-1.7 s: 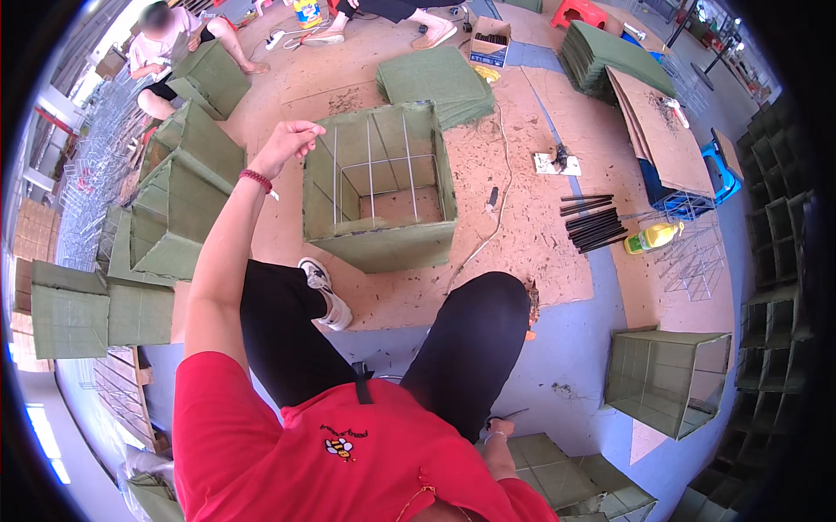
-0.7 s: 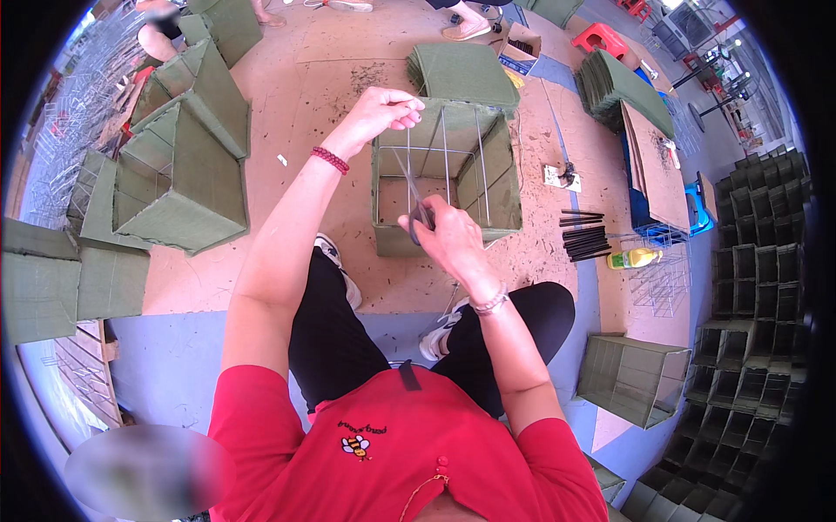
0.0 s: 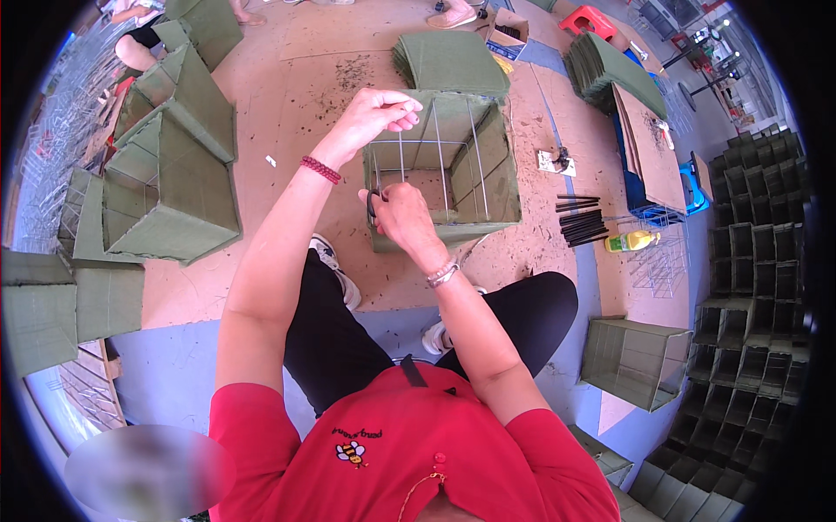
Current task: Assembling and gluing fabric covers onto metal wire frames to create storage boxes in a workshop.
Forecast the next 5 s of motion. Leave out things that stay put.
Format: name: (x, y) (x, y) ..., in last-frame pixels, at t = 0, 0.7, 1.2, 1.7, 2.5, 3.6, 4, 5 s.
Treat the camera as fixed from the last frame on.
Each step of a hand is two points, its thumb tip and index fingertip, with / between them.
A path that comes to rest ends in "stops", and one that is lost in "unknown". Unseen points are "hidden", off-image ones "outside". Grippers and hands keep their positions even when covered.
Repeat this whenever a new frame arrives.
black-handled scissors: (376, 198) (417, 228) (570, 289) (613, 316) (614, 335) (591, 307) (595, 281) (547, 329)
left hand: (409, 104)/(418, 109) (305, 66)/(316, 58) (417, 176)/(415, 177) (436, 268)/(423, 253) (410, 332)/(409, 325) (485, 93)/(485, 91) (481, 106)/(485, 102) (443, 225)/(445, 215)
right hand: (366, 195)/(385, 215) (413, 232)/(409, 234) (568, 305)/(543, 276) (612, 337)/(585, 296) (611, 346)/(594, 320) (570, 312)/(576, 299) (575, 285)/(580, 271) (529, 329)/(543, 337)

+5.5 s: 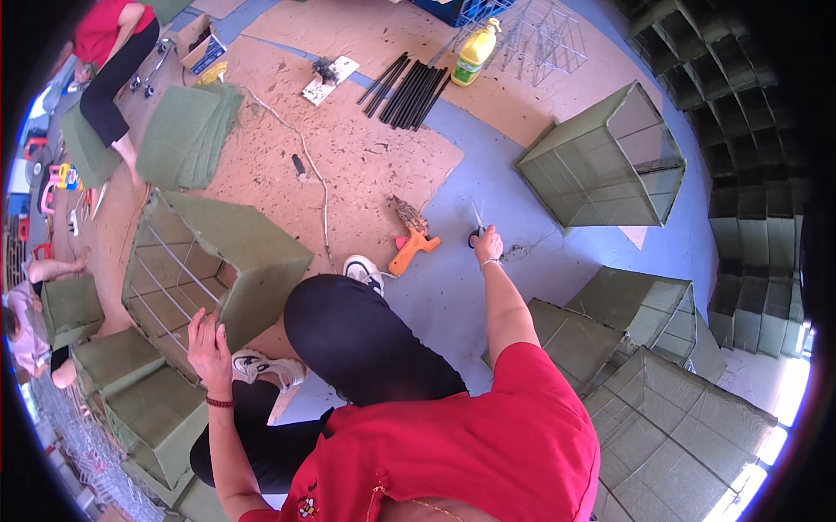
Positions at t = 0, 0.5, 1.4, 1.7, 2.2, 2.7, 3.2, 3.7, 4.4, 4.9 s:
black-handled scissors: (481, 228) (497, 222) (497, 236) (497, 236) (497, 236) hidden hidden hidden hidden hidden
orange hot glue gun: (414, 236) (414, 236) (429, 215) (527, 62) outside (179, 291) (209, 401) (221, 411) (207, 432) (219, 424)
green fabric-covered wire box: (213, 277) (213, 277) (213, 277) (213, 277) (213, 277) (213, 277) (213, 277) (213, 277) (221, 234) (219, 237)
left hand: (218, 328)/(214, 316) (218, 326)/(214, 315) (214, 314)/(208, 309) (206, 307)/(201, 306) (227, 306)/(221, 308) (226, 308)/(215, 296) (224, 337)/(210, 317) (180, 325)/(156, 311) (151, 286)/(151, 279) (156, 292)/(153, 282)
right hand: (471, 239)/(487, 233) (494, 230)/(496, 231) (426, 216)/(436, 199) (513, 73)/(527, 58) outside (267, 182)/(263, 157) (282, 302)/(278, 285) (293, 367)/(284, 347) (287, 406)/(273, 385) (271, 409)/(262, 395)

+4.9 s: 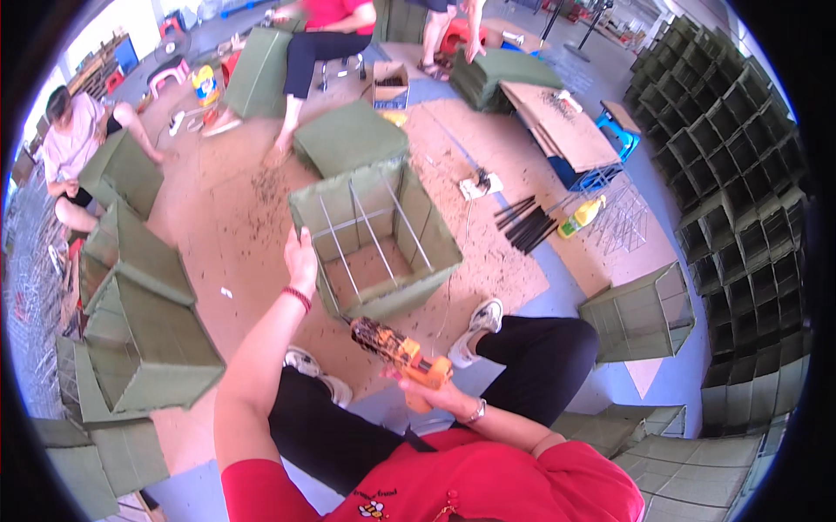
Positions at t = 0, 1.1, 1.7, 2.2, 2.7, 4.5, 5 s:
orange hot glue gun: (402, 358) (427, 361) (413, 358) (418, 354) (416, 355) (428, 350) (410, 357)
right hand: (401, 386)/(394, 371) (422, 387)/(414, 377) (412, 384)/(406, 379) (416, 377)/(408, 373) (414, 379)/(407, 377) (426, 368)/(418, 370) (410, 376)/(404, 379)

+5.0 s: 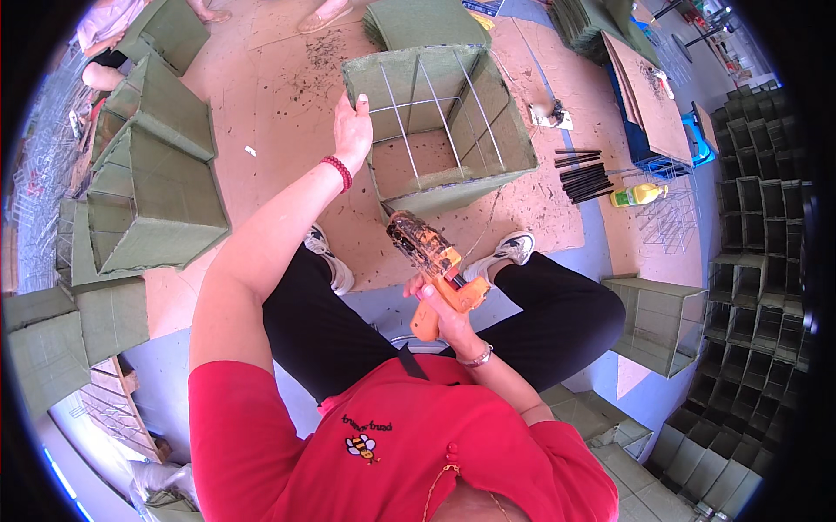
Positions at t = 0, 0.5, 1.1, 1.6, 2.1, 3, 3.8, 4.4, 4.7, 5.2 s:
orange hot glue gun: (432, 265) (457, 260) (464, 259) (467, 257) (479, 255) (491, 252) (489, 253) (483, 255) (502, 250) (494, 250)
right hand: (427, 287)/(417, 287) (447, 283)/(440, 278) (454, 280)/(446, 271) (459, 278)/(449, 275) (470, 274)/(461, 271) (481, 269)/(471, 266) (478, 271)/(470, 265) (471, 272)/(464, 265) (493, 263)/(483, 260) (484, 265)/(476, 257)

